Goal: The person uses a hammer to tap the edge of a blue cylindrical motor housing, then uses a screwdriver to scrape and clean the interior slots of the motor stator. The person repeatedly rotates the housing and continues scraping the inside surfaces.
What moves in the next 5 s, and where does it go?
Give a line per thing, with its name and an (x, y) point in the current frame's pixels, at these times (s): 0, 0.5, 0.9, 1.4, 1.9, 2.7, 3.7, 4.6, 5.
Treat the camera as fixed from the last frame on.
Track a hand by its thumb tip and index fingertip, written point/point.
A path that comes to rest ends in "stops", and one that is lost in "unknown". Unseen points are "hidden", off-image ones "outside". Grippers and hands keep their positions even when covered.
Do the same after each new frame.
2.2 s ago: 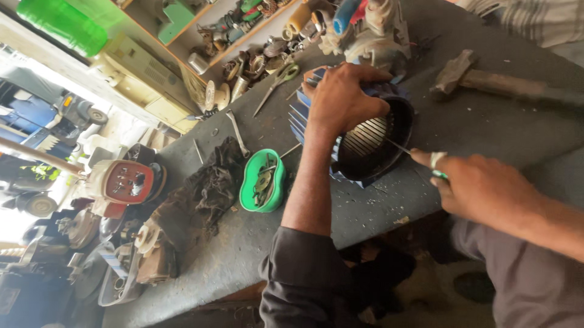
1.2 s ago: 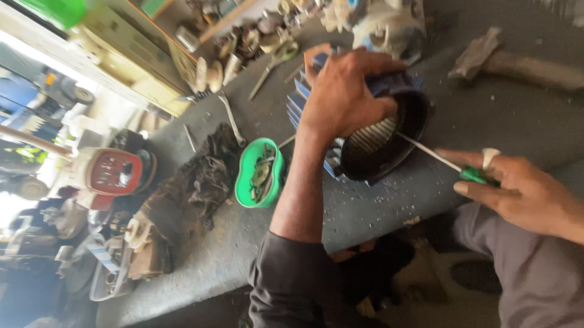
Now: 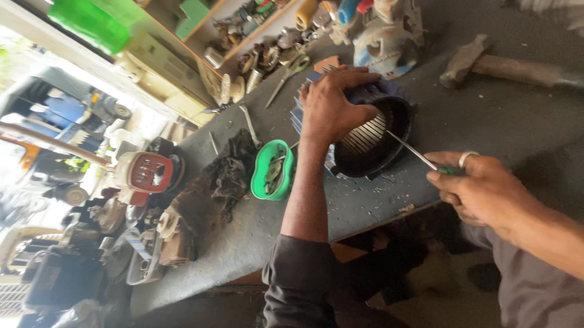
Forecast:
blue finned motor housing: (356, 123) (356, 124) (353, 128) (353, 126) (354, 123) (345, 126) (349, 125) (343, 126) (348, 122)
green-handled screwdriver: (427, 162) (428, 161) (420, 163) (423, 162) (424, 154) (418, 155) (485, 198) (440, 168) (434, 164)
left hand: (372, 116)/(374, 80) (371, 115)/(375, 80) (365, 118)/(369, 81) (371, 114)/(376, 78) (366, 113)/(375, 75) (361, 142)/(352, 135) (370, 156)/(372, 131) (371, 152)/(351, 129) (312, 113)/(306, 106)
right hand: (437, 181)/(435, 167) (436, 184)/(426, 165) (426, 181)/(421, 161) (438, 182)/(427, 157) (440, 183)/(417, 144) (439, 187)/(419, 147) (520, 238)/(507, 211) (459, 189)/(451, 168) (454, 186)/(452, 170)

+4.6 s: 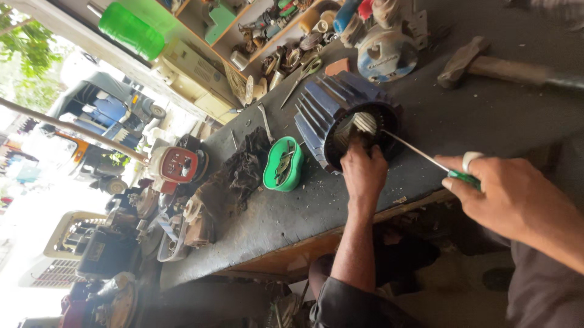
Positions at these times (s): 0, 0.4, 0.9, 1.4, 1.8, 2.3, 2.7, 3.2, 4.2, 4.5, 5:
blue finned motor housing: (347, 122) (349, 118) (362, 120) (362, 121) (360, 121) (358, 123) (357, 119) (357, 122) (362, 119) (350, 117) (341, 128)
green-handled screwdriver: (436, 163) (434, 160) (449, 163) (439, 158) (424, 159) (430, 156) (421, 156) (420, 157) (415, 155) stops
left hand: (373, 147)/(355, 125) (315, 109)/(310, 103) (352, 69)/(341, 64) (355, 67)/(349, 66) (357, 65)/(352, 65) (353, 69)/(349, 67) (353, 67)/(348, 65) (354, 67)/(350, 66) (344, 57)/(338, 45) (367, 143)/(362, 133) (359, 137)/(355, 141)
right hand: (453, 184)/(448, 164) (451, 181)/(451, 167) (459, 185)/(455, 168) (450, 171)/(447, 154) (429, 171)/(427, 164) (439, 178)/(426, 155) (426, 173)/(422, 150) (438, 183)/(418, 154) (422, 174)/(416, 147) (419, 181)/(411, 148) (426, 179)/(410, 146)

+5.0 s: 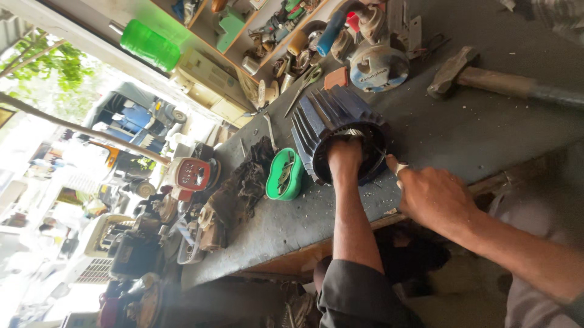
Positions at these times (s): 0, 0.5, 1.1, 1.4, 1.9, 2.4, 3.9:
green-handled screwdriver: (394, 165) (395, 167) (392, 166) (392, 171) (399, 168) (399, 176) (401, 171)
left hand: (355, 143)/(353, 146) (348, 137)/(351, 142) (356, 131)/(359, 138) (354, 132)/(358, 137) (356, 132)/(357, 137) (353, 132)/(357, 138) (353, 128)/(356, 134)
right hand: (409, 186)/(393, 155) (411, 192)/(396, 158) (409, 194)/(397, 155) (407, 197)/(397, 157) (405, 186)/(401, 160) (401, 187)/(397, 163) (419, 193)/(404, 162)

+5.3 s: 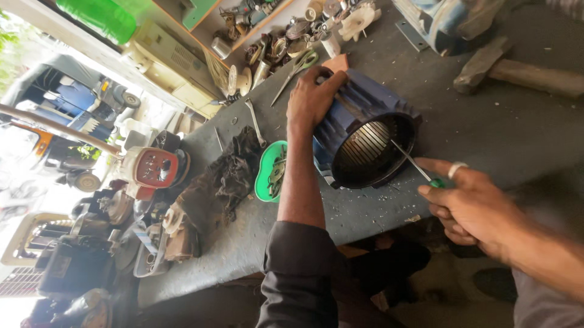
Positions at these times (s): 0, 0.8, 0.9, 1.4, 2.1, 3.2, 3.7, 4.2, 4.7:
green-handled screwdriver: (422, 171) (427, 169) (421, 171) (417, 172) (433, 167) (421, 175) (417, 169) (424, 165) (423, 171)
right hand: (422, 190)/(417, 162) (427, 187)/(417, 157) (425, 185)/(413, 150) (434, 201)/(419, 163) (469, 204)/(429, 158) (433, 194)/(420, 160) (432, 196)/(414, 161) (462, 199)/(425, 157) (424, 187)/(412, 147)

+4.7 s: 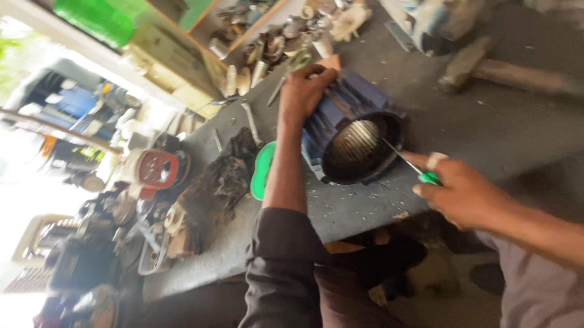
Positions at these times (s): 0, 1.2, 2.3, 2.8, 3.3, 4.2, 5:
blue finned motor housing: (352, 128) (355, 128) (348, 138) (359, 129) (347, 128) (346, 131) (342, 135)
green-handled screwdriver: (414, 167) (411, 174) (411, 176) (422, 164) (418, 168) (410, 173) (422, 180)
left hand: (335, 69)/(325, 66) (334, 71)/(325, 66) (338, 75)/(326, 74) (336, 74)/(326, 71) (335, 75)/(326, 75) (328, 72)/(320, 73) (359, 139)/(355, 145)
right hand: (415, 182)/(404, 144) (408, 185)/(402, 152) (421, 196)/(412, 162) (450, 207)/(427, 162) (431, 198)/(415, 159) (424, 192)/(406, 158) (436, 200)/(413, 159)

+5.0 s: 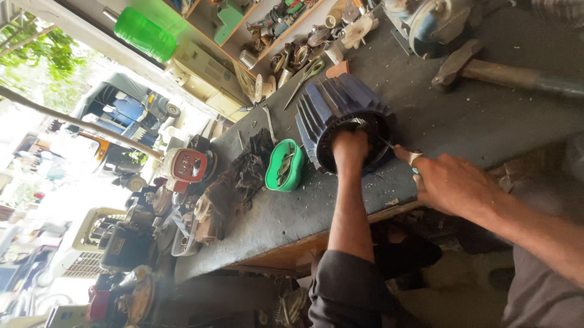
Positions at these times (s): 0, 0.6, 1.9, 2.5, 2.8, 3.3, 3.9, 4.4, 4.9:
blue finned motor housing: (345, 124) (341, 120) (338, 118) (335, 114) (333, 115) (338, 118) (345, 115) (358, 93) (371, 89)
green-handled screwdriver: (407, 161) (404, 160) (454, 211) (442, 215) (445, 218) (448, 166) (444, 90) (482, 125) (461, 166)
left hand: (361, 128)/(358, 135) (362, 119)/(362, 132) (349, 119)/(351, 127) (346, 133)/(347, 127) (356, 119)/(351, 123) (379, 201)/(374, 180) (335, 123)/(344, 73) (376, 68)/(385, 39) (408, 67)/(416, 41)
right hand: (419, 179)/(400, 142) (418, 184)/(406, 146) (471, 243)/(475, 230) (460, 249)/(466, 246) (460, 249)/(473, 251) (456, 198)/(460, 185) (439, 112)/(445, 91) (480, 148)/(489, 126) (474, 188)/(469, 174)

